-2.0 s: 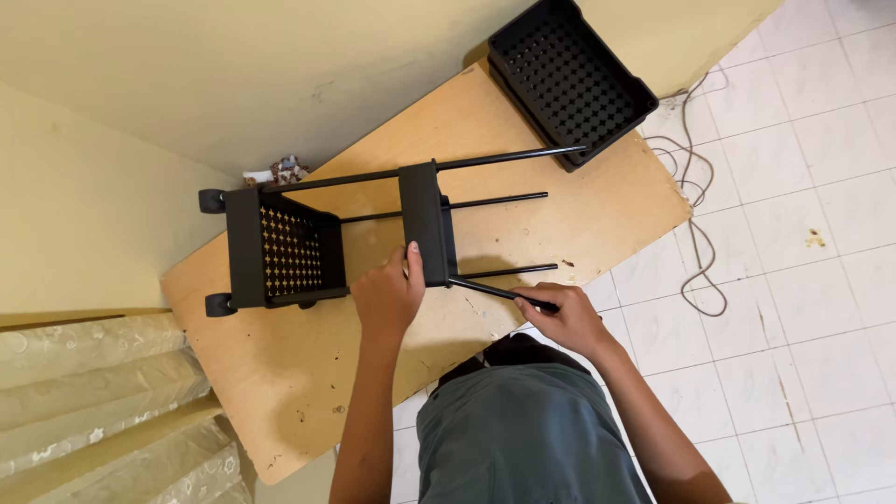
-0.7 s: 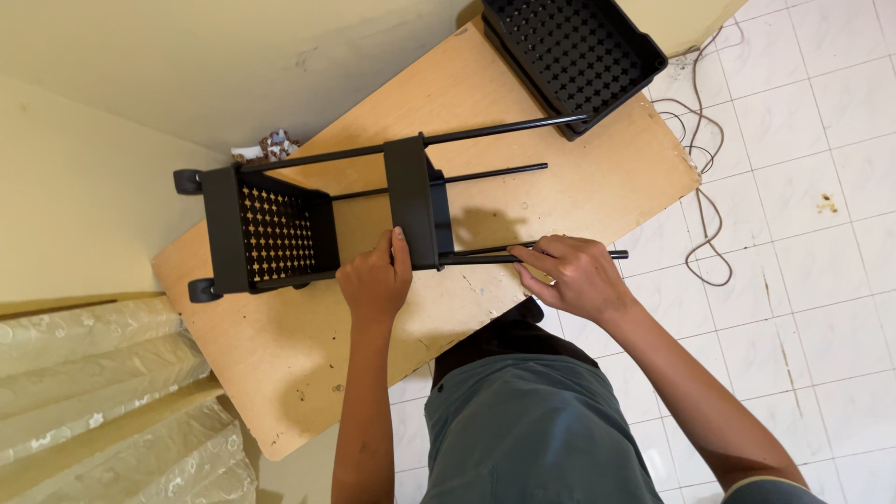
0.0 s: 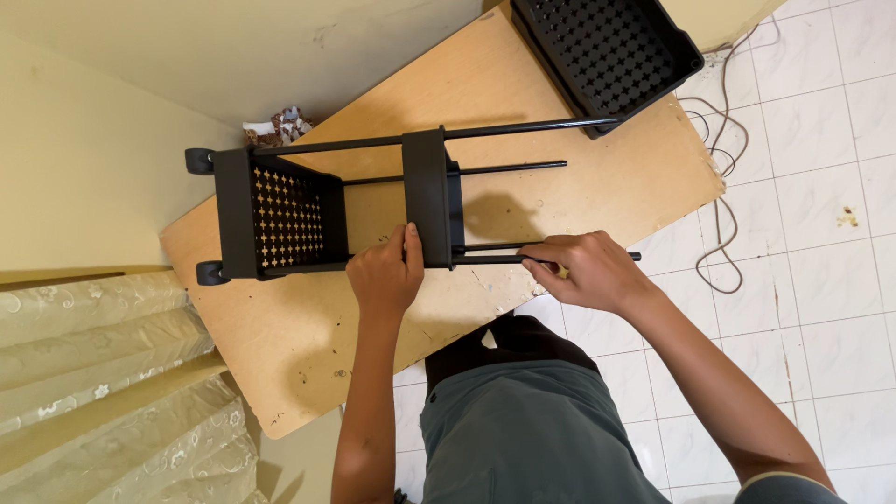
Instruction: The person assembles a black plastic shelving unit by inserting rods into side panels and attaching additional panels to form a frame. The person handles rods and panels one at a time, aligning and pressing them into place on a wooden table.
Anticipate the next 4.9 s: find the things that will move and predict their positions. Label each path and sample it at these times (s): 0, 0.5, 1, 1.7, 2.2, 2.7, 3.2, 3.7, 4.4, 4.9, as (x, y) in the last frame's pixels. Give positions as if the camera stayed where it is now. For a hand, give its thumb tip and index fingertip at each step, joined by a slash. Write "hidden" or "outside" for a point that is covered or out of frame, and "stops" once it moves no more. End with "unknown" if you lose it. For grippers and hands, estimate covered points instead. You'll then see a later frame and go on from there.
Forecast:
black wheeled shelving frame: (426, 199) (426, 198) (426, 201) (422, 203) (391, 210) (316, 225) (286, 211) (276, 209) (268, 204) (276, 206)
black metal rod: (546, 258) (541, 256) (551, 261) (519, 272) (513, 258) (432, 237) (403, 211) (383, 187) (403, 187) (409, 197)
left hand: (409, 226)/(409, 242) (409, 225)/(409, 243) (411, 228)/(410, 248) (406, 229)/(406, 251) (372, 237)/(381, 256) (303, 254)/(319, 264) (280, 242)/(303, 264) (274, 244)/(277, 240) (262, 241)/(262, 232) (265, 245)/(269, 236)
right hand: (530, 264)/(528, 258) (518, 250)/(538, 276) (540, 272)/(546, 254) (523, 281)/(522, 271) (495, 268)/(499, 259) (412, 243)/(439, 256) (388, 226)/(407, 222) (376, 212)/(364, 200) (391, 211)/(387, 212) (394, 215)/(396, 223)

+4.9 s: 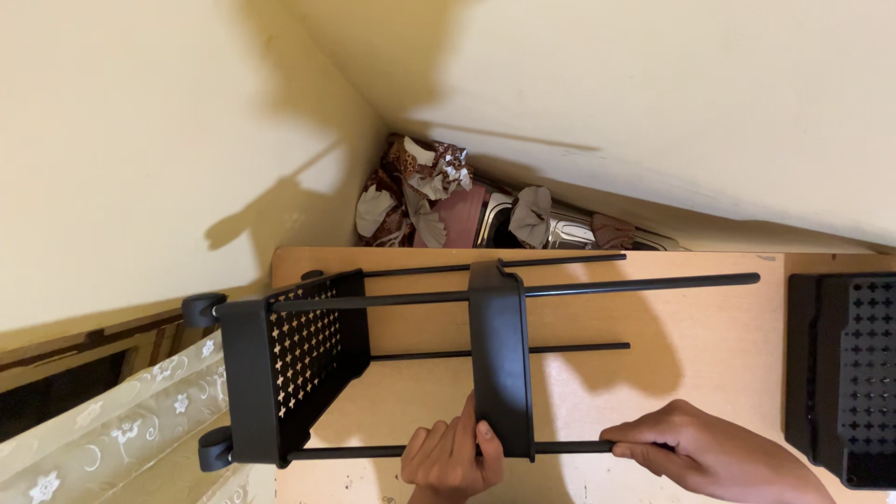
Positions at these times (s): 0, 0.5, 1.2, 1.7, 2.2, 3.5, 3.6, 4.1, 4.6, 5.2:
black wheeled shelving frame: (498, 364) (486, 337) (473, 316) (475, 315) (476, 318) (485, 344) (488, 352) (502, 417) (522, 466) (519, 464)
black metal rod: (651, 447) (632, 402) (614, 385) (608, 383) (596, 385) (600, 430) (600, 427) (619, 473) outside outside
left hand: (473, 418)/(469, 389) (461, 387)/(457, 361) (451, 359)/(453, 365) (450, 349)/(452, 366) (447, 348)/(450, 368) (463, 368)/(451, 388) (465, 377)/(453, 397) (484, 441)/(468, 461) (507, 495)/outside (499, 488)/(485, 503)
right hand: (625, 459)/(604, 447) (593, 424)/(589, 415) (573, 397)/(577, 374) (561, 393)/(561, 379) (554, 383)/(561, 398) (600, 445)/(594, 416) (602, 444)/(595, 415) (623, 490)/(611, 468) outside outside

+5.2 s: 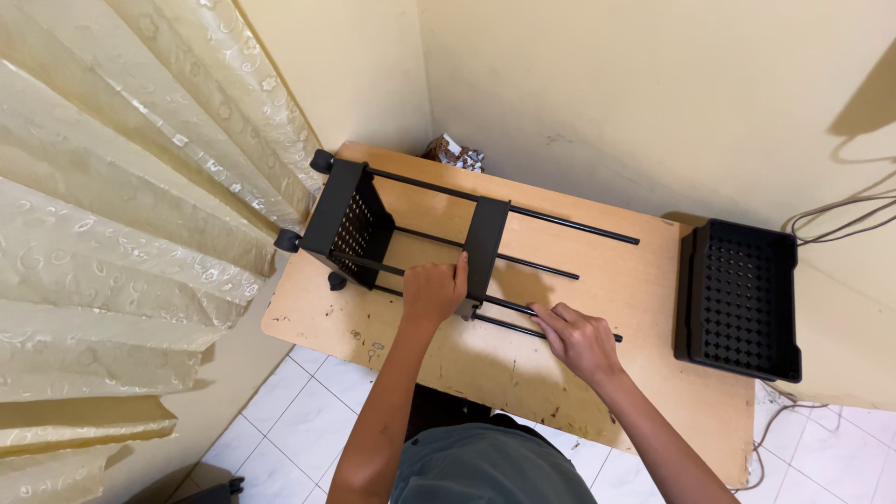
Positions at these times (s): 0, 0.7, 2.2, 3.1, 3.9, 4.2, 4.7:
left hand: (465, 256)/(451, 286) (462, 258)/(450, 284) (436, 259)/(427, 278) stops
right hand: (536, 320)/(532, 306) (533, 315)/(523, 327) (561, 330)/(586, 330) (558, 319)/(596, 337) (549, 327)/(551, 310) (547, 324)/(549, 314) (546, 318)/(555, 346)

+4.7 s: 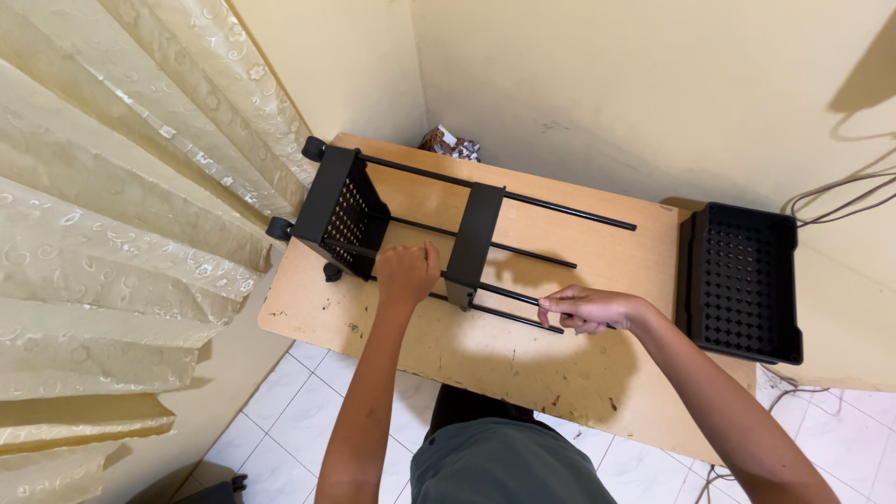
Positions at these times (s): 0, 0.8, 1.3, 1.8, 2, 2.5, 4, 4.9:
right hand: (542, 301)/(552, 329) (544, 311)/(543, 291) (540, 308)/(541, 296) (539, 299)/(534, 317) (541, 295)/(537, 316) (532, 307)/(537, 291) (537, 297)/(526, 316) (544, 307)/(527, 285)

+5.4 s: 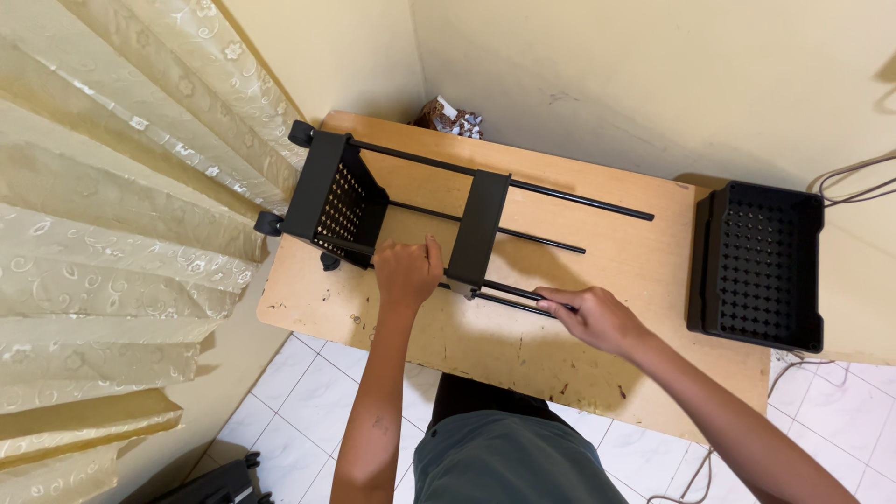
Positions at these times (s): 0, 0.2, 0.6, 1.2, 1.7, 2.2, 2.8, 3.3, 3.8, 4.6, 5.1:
black wheeled shelving frame: (476, 230) (478, 231) (478, 230) (473, 226) (472, 226) (470, 224) (493, 242) stops
black metal rod: (554, 301) (554, 301) (554, 302) (551, 299) (552, 298) (560, 299) (575, 315) stops
left hand: (429, 236)/(423, 267) (429, 235)/(422, 267) (428, 234)/(421, 265) (424, 232)/(417, 263) (423, 232)/(416, 261) (424, 234)/(416, 259) (605, 332)/(602, 335) (656, 372)/(647, 372) (651, 364)/(639, 364) (714, 334)/(693, 318) (710, 333)/(702, 314)
right hand: (549, 311)/(543, 301) (540, 303)/(527, 303) (541, 295)/(527, 311) (574, 310)/(567, 286) (564, 312)/(561, 297) (564, 300)/(549, 312) (662, 321)/(633, 322) (701, 404)/(677, 403) (734, 419)/(710, 416) (820, 355)/(809, 349) (797, 346)/(800, 329)

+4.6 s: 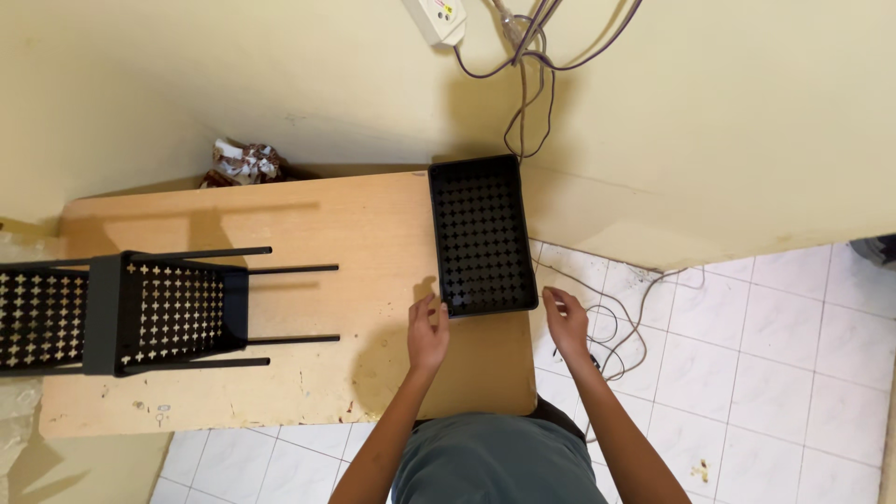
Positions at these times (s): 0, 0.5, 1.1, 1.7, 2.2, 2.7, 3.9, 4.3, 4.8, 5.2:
black perforated plastic tray: (482, 237) (484, 239) (479, 244) (472, 281) (507, 330) (509, 307) (493, 336) (486, 334) (434, 343) (371, 314)
left hand: (444, 306)/(432, 294) (451, 303)/(444, 287) (441, 323)/(432, 301) (393, 338)/(389, 320) (394, 342)/(408, 329) (402, 334)/(427, 329) (401, 349)/(410, 337) (392, 338)/(413, 332) (370, 352)/(365, 341) (303, 365)/(317, 351)
right hand: (546, 293)/(547, 287) (532, 290)/(534, 272) (535, 307)/(535, 287) (538, 290)/(535, 266) (636, 275)/(602, 233) (596, 265)/(602, 234) (598, 282)/(571, 265) (579, 289)/(550, 288) (492, 304)/(472, 305) (399, 291)/(386, 283)

